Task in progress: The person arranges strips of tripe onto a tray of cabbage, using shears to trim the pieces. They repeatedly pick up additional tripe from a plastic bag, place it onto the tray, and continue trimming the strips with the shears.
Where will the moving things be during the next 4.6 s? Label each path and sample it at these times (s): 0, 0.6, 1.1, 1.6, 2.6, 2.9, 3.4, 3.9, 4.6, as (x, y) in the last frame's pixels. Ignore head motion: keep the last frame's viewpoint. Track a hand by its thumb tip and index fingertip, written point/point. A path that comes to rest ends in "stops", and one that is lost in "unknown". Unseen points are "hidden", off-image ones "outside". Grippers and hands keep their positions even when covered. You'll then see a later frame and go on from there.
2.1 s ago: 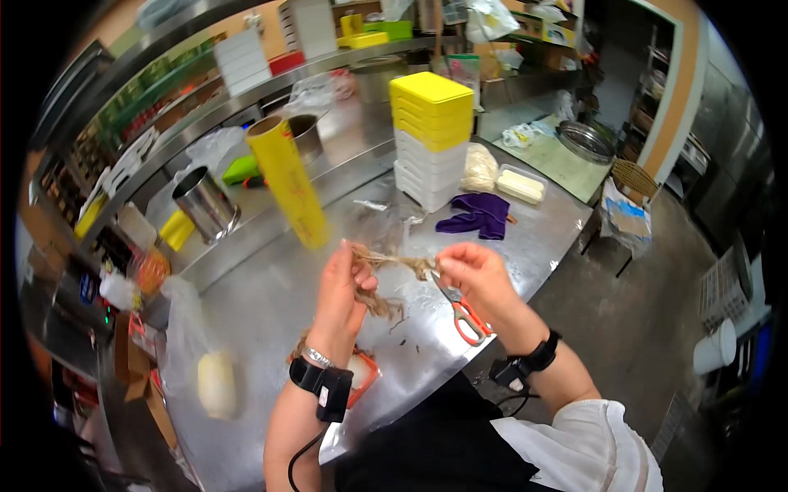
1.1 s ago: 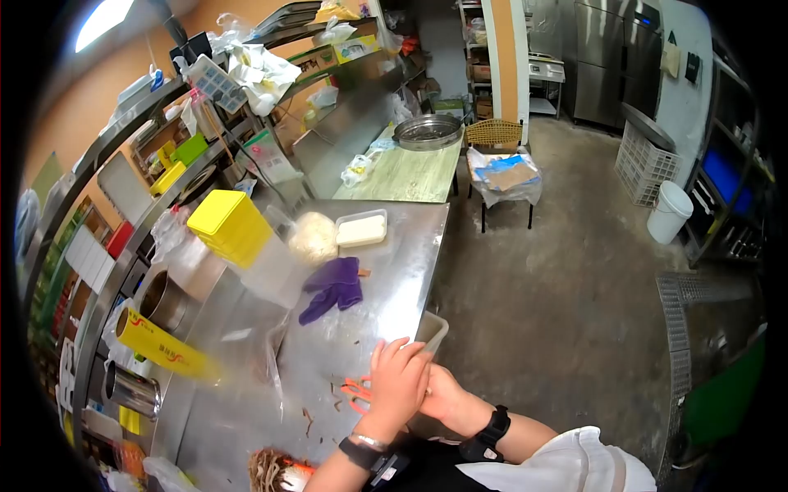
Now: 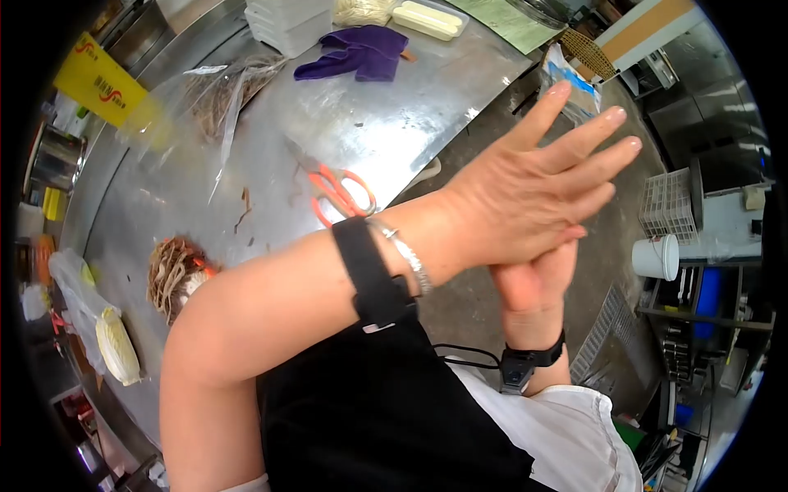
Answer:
tangled bunch of tripe strips: hidden hidden hidden (393, 237) (224, 234) (175, 256) (173, 261) (182, 261) (210, 258)
left hand: (578, 237)/(594, 193) (551, 187)/(536, 188) (510, 206)/(502, 213) (366, 211)/(382, 180) (166, 353)/(166, 348) (163, 270)/(153, 251) (116, 270)/(113, 248) (167, 363)/(158, 354) (179, 324)/(169, 317)
right hand: (570, 197)/(531, 161) (543, 174)/(493, 162) (489, 197)/(457, 189) (391, 180)/(373, 196) (249, 223)/(247, 216) (186, 236)/(190, 225) (217, 254)/(211, 233) (220, 271)/(217, 262) (217, 253)/(213, 242)

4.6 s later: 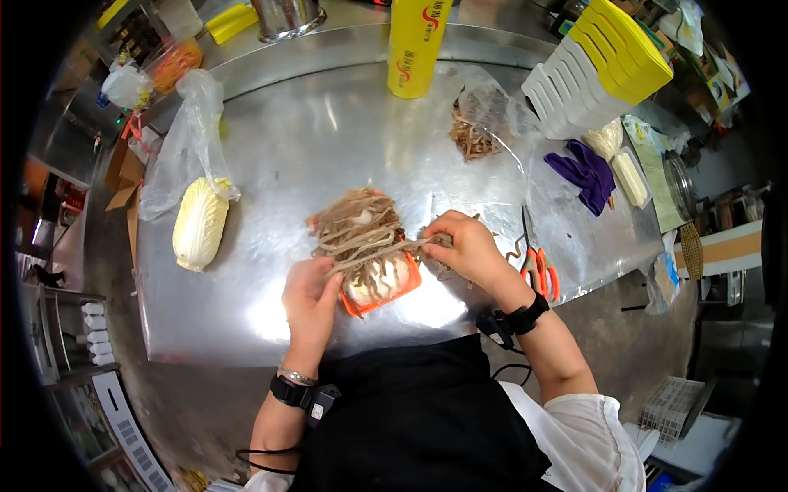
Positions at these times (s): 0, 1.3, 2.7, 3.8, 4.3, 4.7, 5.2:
orange-handled kitchen shears: (534, 257) (534, 257) (527, 294) (432, 308) (515, 274) (535, 251) (535, 251)
tangled bunch of tripe strips: (431, 252) (423, 241) (453, 249) (453, 249) (453, 249) (448, 252) (459, 250)
left hand: (339, 276)/(331, 261) (335, 269)/(325, 267) (384, 248)/(385, 238) (385, 256)/(385, 250) (385, 251)/(381, 238) (410, 244)/(407, 238) (417, 240)/(409, 234)
right hand: (429, 249)/(429, 237) (402, 249)/(408, 242) (532, 327)/(530, 293) (443, 319)/(427, 311) (524, 293)/(539, 277) (475, 250)/(478, 247) (487, 251)/(488, 246)

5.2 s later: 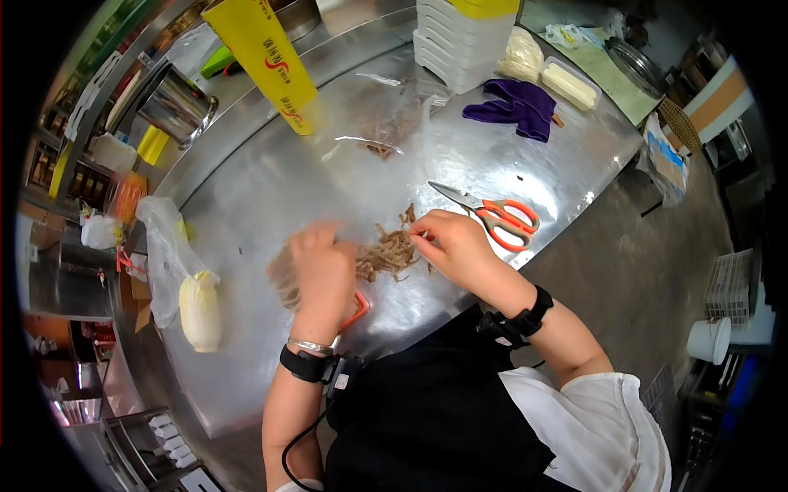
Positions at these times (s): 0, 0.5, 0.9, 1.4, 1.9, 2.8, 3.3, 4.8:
left hand: (355, 256)/(348, 254) (348, 258)/(347, 248) (348, 251)/(349, 240) (319, 259)/(319, 249) (291, 334)/(289, 334) (296, 320)/(289, 315) (296, 315)/(291, 314) (298, 303)/(289, 301)
right hand: (415, 239)/(416, 234) (405, 240)/(402, 232) (384, 253)/(374, 232) (410, 233)/(402, 222) (347, 301)/(344, 291) (339, 284)/(344, 277) (344, 281)/(343, 275) (320, 285)/(320, 274)

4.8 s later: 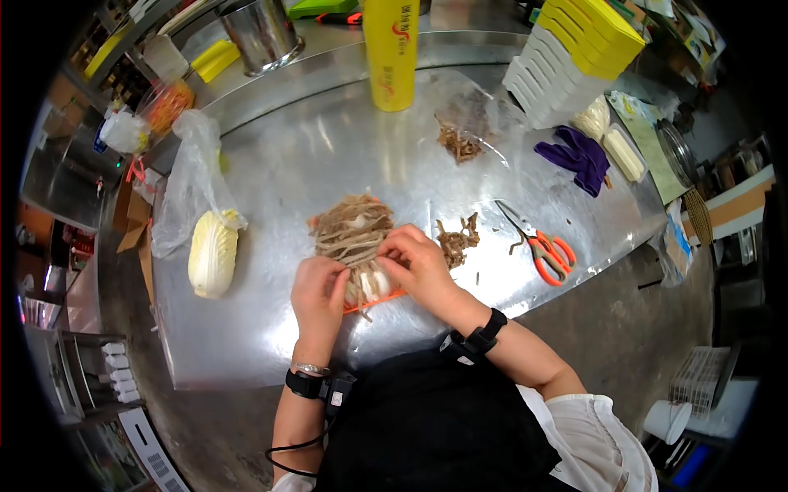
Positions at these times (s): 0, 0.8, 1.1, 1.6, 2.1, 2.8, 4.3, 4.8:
tangled bunch of tripe strips: (457, 241) (453, 253) (455, 262) (448, 269) (365, 307) (339, 316) (328, 320) (356, 276)
left hand: (343, 275)/(337, 270) (358, 285)/(354, 278) (430, 245)/(439, 236) (398, 293)/(402, 279) (325, 318)/(322, 312) (299, 326)/(292, 318) (292, 336)/(290, 329) (306, 295)/(312, 288)
right hand: (376, 263)/(379, 252) (488, 249)/(486, 240) (483, 253)/(483, 246) (493, 252)/(499, 242) (412, 286)/(413, 280) (378, 318)/(374, 296) (360, 321)/(349, 302) (400, 265)/(401, 262)

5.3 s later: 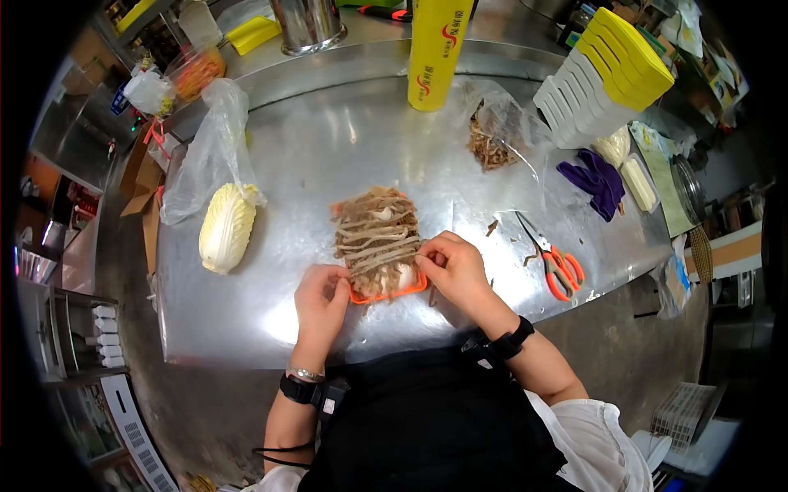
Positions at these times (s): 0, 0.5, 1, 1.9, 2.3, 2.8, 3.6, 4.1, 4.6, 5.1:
orange-handled kitchen shears: (549, 256) (549, 256) (549, 256) (544, 266) (548, 296) (484, 317) (428, 323) (421, 317) (514, 275) (525, 266)
tangled bunch of tripe strips: (382, 261) (382, 258) (393, 257) stops
short strip of tripe: hidden hidden hidden (347, 293) (353, 283) (353, 281) (358, 279) (356, 282) (340, 294) (380, 290)
left hand: (343, 280)/(343, 273) (346, 273)/(341, 265) (364, 278)/(358, 275) (335, 277)/(335, 267) (354, 284)/(348, 273) (354, 283)/(347, 271) (354, 287)/(347, 282) (353, 288)/(346, 286) (328, 285)/(335, 284) (360, 273)/(372, 267)
right hand: (421, 259)/(424, 259) (421, 260)/(426, 253) (426, 250)/(427, 244) (554, 282)/(560, 253) (554, 308)/(552, 292) (489, 356)/(474, 321) (426, 337)/(425, 325) (417, 334)/(412, 321) (514, 300)/(518, 274) (406, 328)/(404, 299)

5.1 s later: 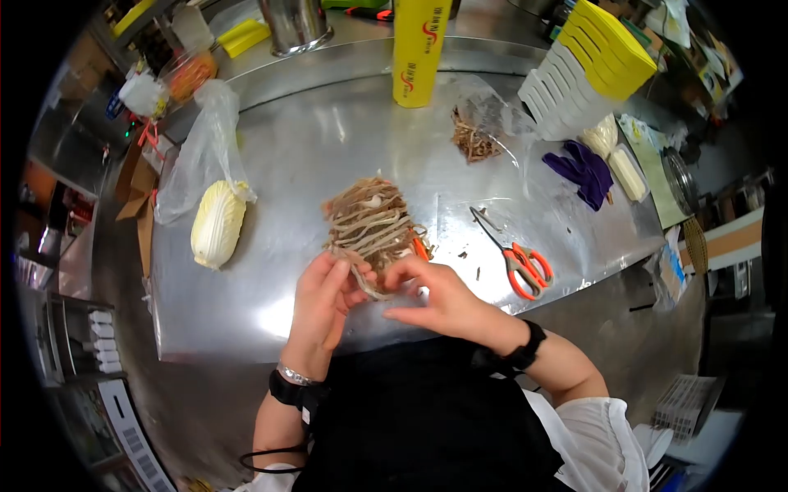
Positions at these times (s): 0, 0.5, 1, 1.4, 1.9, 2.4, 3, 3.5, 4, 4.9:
short strip of tripe: (364, 278) (402, 289) (392, 255) (393, 256) (387, 258) (390, 255) (390, 255) (390, 255) (390, 255) hidden
tangled bunch of tripe strips: (475, 139) (475, 139) (475, 139) (475, 139) (475, 139) (475, 139) (464, 129) (462, 132) (462, 126) (500, 212)
left hand: (343, 260)/(355, 254) (377, 302)/(377, 290) (369, 259)/(370, 255) (375, 258)/(374, 254) (370, 263)/(371, 255) (370, 267)/(366, 257) (328, 270)/(328, 262) (334, 278)/(335, 266) (334, 270)/(334, 258) (503, 212)/(505, 224)
right hand: (390, 313)/(387, 284) (424, 286)/(422, 280) (417, 251)/(422, 243) (419, 240)/(426, 239) (414, 248)/(419, 240) (444, 204)/(444, 195) (481, 149)/(479, 143) (471, 157)/(468, 154) (469, 137)/(460, 142) (504, 216)/(474, 213)

